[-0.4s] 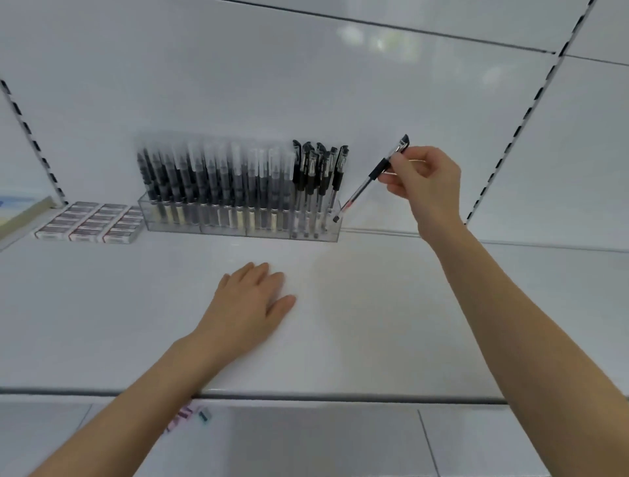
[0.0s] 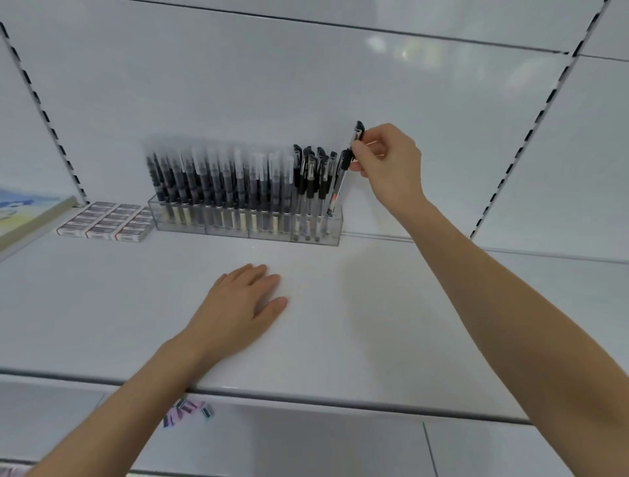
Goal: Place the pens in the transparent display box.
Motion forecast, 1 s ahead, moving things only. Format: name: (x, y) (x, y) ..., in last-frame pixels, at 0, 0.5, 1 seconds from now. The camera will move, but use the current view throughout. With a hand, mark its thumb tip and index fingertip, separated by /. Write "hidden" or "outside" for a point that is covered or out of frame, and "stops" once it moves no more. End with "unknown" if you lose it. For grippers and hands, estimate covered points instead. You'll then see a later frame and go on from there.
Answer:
black-capped gel pen: (345, 167) (335, 193) (337, 195)
right hand: (357, 142)/(359, 143) (343, 166)/(341, 168) (342, 177)/(345, 172)

